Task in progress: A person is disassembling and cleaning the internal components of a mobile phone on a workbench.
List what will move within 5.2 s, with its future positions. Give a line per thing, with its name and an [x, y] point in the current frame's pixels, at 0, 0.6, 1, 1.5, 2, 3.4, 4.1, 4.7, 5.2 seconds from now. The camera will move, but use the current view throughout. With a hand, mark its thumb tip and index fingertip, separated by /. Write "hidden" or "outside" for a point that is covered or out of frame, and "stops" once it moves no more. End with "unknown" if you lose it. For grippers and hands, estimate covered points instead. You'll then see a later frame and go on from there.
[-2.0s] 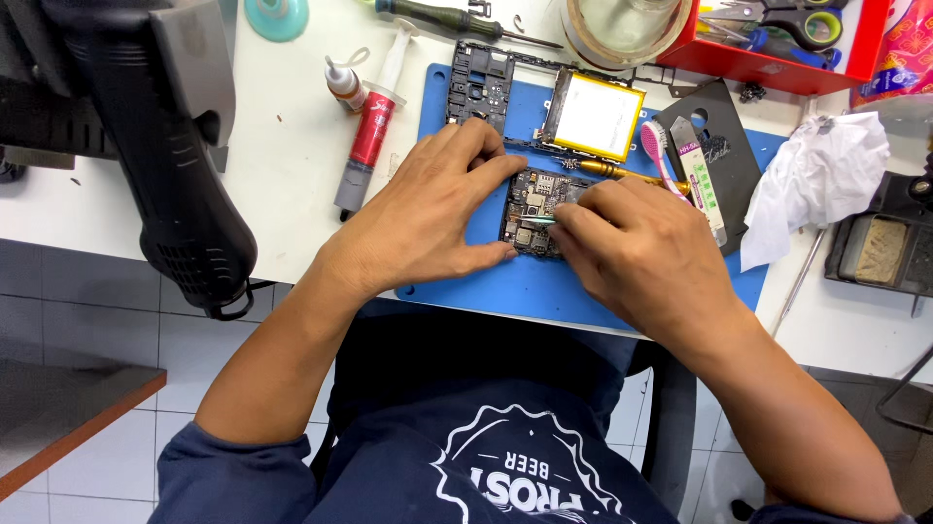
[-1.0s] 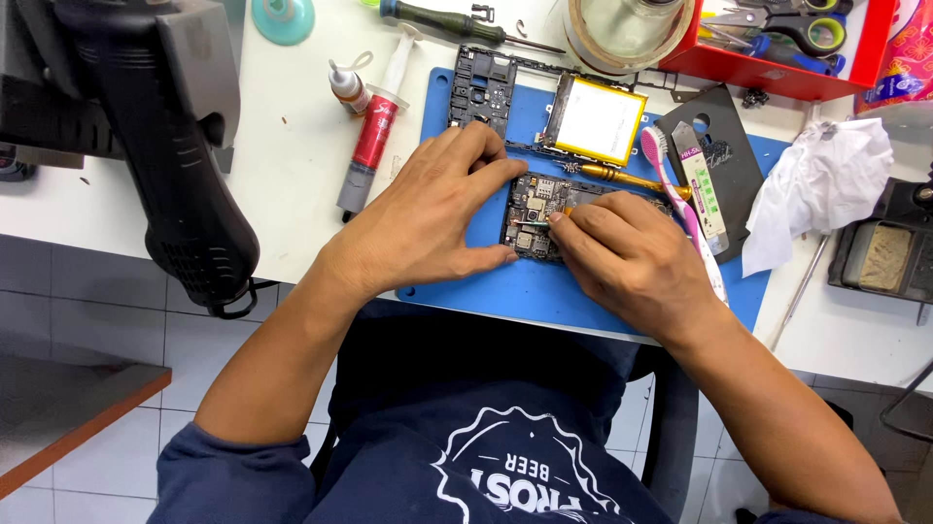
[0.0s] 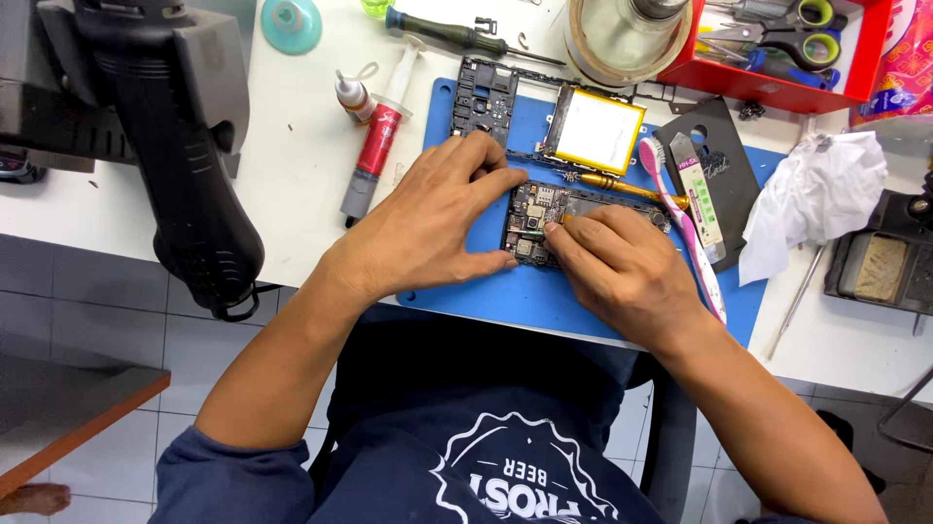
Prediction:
metal tweezers: [539, 233] [543, 230] [548, 229] [566, 232] [564, 231] [618, 224] [616, 221] [592, 204] [570, 191]
left hand: [514, 264]/[526, 177] [512, 263]/[529, 185] [518, 232]/[518, 225] [513, 227]/[510, 228] [513, 221]/[502, 224] [516, 171]/[521, 170] [493, 172]/[496, 176] [540, 255]/[534, 171] [536, 257]/[534, 162]
right hand: [561, 240]/[550, 229] [563, 234]/[555, 227] [564, 227]/[559, 228] [579, 227]/[579, 231] [578, 232]/[578, 233] [621, 225]/[621, 216] [620, 223]/[621, 212] [589, 205]/[596, 193] [582, 192]/[589, 193]

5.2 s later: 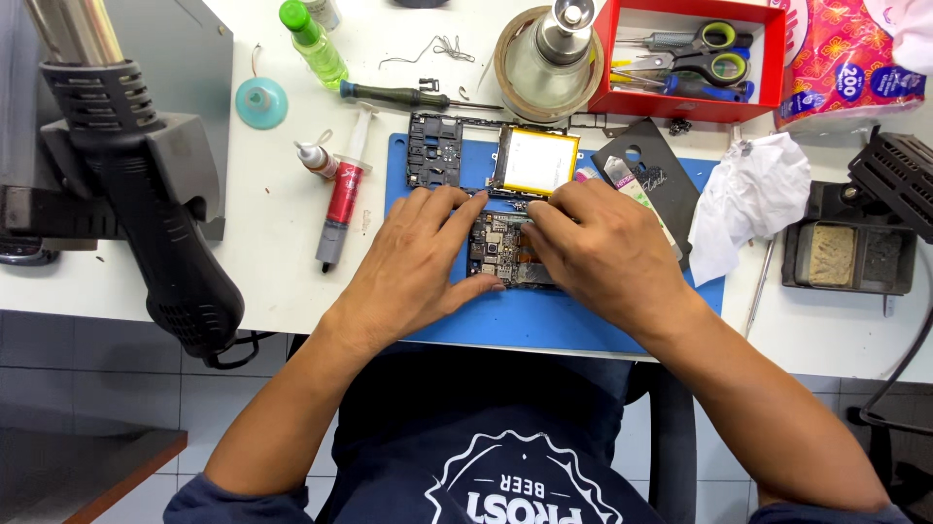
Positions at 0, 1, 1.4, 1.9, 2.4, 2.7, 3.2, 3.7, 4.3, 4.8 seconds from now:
metal tweezers: [522, 218] [523, 210] [512, 208] [501, 211] [508, 214] [509, 213] [512, 211] [512, 211] [519, 208] [634, 255]
left hand: [501, 281]/[485, 196] [498, 286]/[478, 179] [499, 285]/[477, 178] [499, 284]/[476, 179] [501, 286]/[476, 180] [500, 286]/[476, 177] [501, 287]/[477, 177] [499, 285]/[475, 177] [500, 285]/[481, 183] [492, 211]/[489, 209]
right hand: [533, 218]/[539, 218] [537, 212]/[538, 203] [531, 209]/[541, 208] [529, 203]/[542, 208] [529, 216]/[538, 215] [528, 216]/[528, 215] [531, 211]/[527, 209] [528, 217]/[529, 215] [535, 211]/[529, 209] [625, 258]/[623, 241]

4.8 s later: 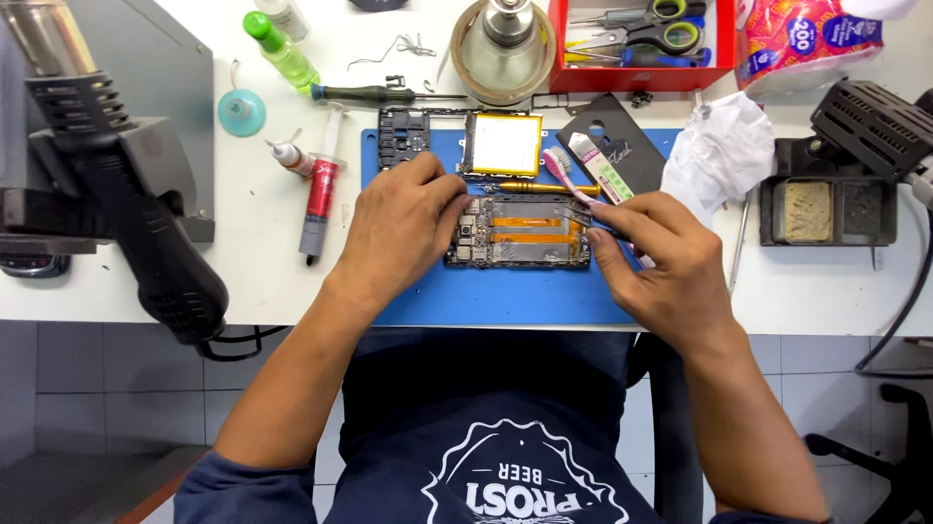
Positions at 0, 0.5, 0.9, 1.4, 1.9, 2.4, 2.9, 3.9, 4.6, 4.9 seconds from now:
metal tweezers: [598, 224] [620, 236] [603, 243] [672, 220] [665, 224] hidden hidden hidden hidden hidden
gold precision screwdriver: hidden hidden hidden hidden hidden [518, 184] [539, 171] [553, 196] [507, 203] [502, 206]
left hand: [463, 196]/[461, 196] [464, 187]/[458, 193] [441, 193]/[444, 184] [457, 227]/[458, 191] [440, 206]/[452, 190] [442, 208]/[452, 193] [440, 208]/[449, 189] [470, 265]/[445, 195] stops
right hand: [590, 228]/[585, 212] [603, 229]/[604, 213] [584, 234]/[585, 214] [664, 221]/[664, 202] [648, 219]/[663, 194] [548, 190]/[549, 183] [556, 173]/[552, 174] [548, 202]/[552, 185] [486, 206]/[481, 188] [480, 210]/[470, 191]

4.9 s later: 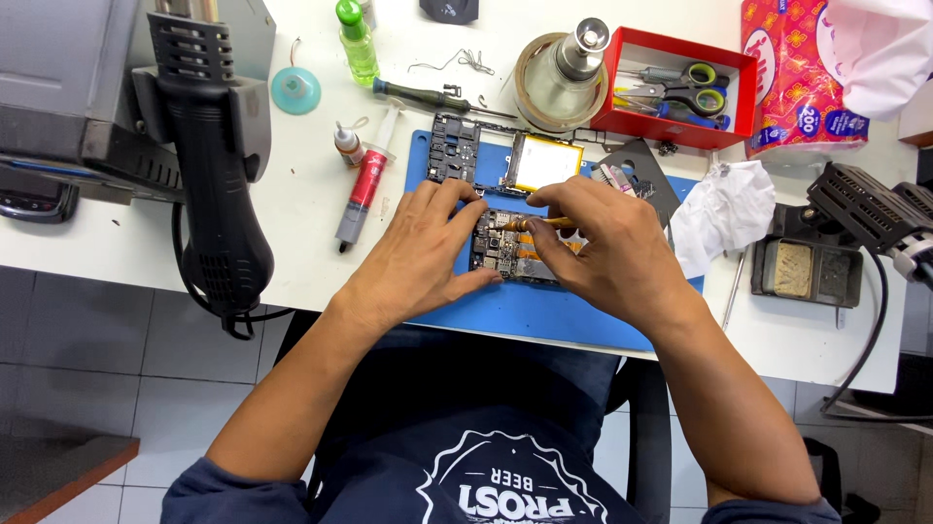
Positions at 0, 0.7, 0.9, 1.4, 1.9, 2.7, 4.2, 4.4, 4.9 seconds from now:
gold precision screwdriver: [554, 223] [541, 219] [540, 218] [524, 222] hidden hidden hidden hidden hidden
left hand: [496, 275]/[485, 209] [496, 275]/[484, 208] [498, 275]/[483, 207] [493, 276]/[483, 209] [494, 278]/[473, 223] [484, 289]/[490, 204] [478, 285]/[491, 210] stops
right hand: [532, 223]/[526, 205] [526, 208]/[524, 193] [528, 208]/[524, 193] [521, 212]/[512, 199] [494, 214]/[489, 227] [503, 207]/[506, 178] [491, 211]/[511, 183] [495, 213]/[512, 188] [506, 220]/[506, 201]

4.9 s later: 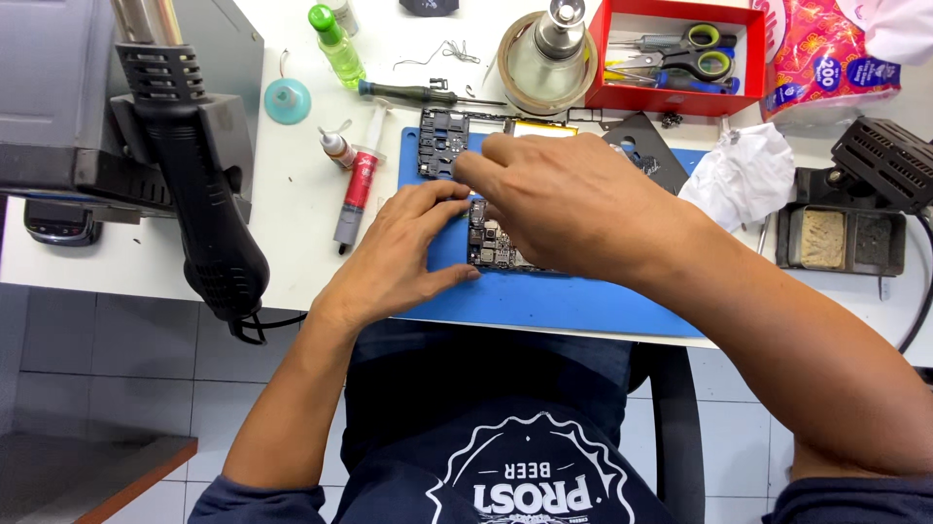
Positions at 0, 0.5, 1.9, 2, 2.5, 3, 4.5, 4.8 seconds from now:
opened phone chassis with orange flex cables: [522, 258] [522, 258] [522, 258] [522, 258] [522, 258] [522, 258] [519, 207] [523, 203]
gold precision screwdriver: hidden hidden [634, 233] [630, 232] [631, 228] [611, 241] hidden hidden
phone motherboard: [493, 240] [493, 240] [493, 240] [493, 240] [493, 240] [493, 240] [486, 185] [493, 181]
left hand: [475, 275]/[473, 205] [476, 269]/[468, 215] [471, 239]/[473, 219] [467, 232]/[470, 225] [494, 271]/[494, 191] [473, 278]/[475, 178] [447, 216]/[456, 192] [453, 213]/[465, 181]
right hand: [494, 211]/[492, 191] [488, 210]/[489, 191] [641, 244]/[639, 252] [637, 245]/[635, 253] [642, 239]/[644, 249] [608, 249]/[619, 245] [517, 248]/[555, 169] [527, 241]/[566, 164]

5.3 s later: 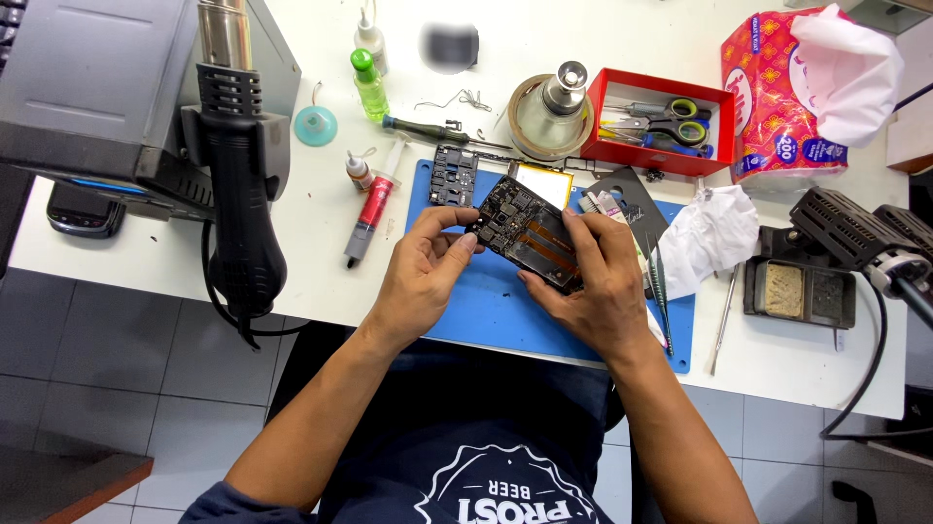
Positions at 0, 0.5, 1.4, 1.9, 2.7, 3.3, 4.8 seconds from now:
left hand: [469, 237]/[478, 216] [480, 226]/[479, 225] [487, 221]/[483, 228] [484, 219]/[482, 223] [480, 212]/[476, 218] [489, 206]/[485, 212] [488, 205]/[482, 223]
right hand: [526, 268]/[566, 206] [525, 270]/[562, 210] [517, 276]/[557, 212] [519, 271]/[562, 209] [514, 277]/[554, 216] [514, 280]/[548, 222] [513, 279]/[543, 228]

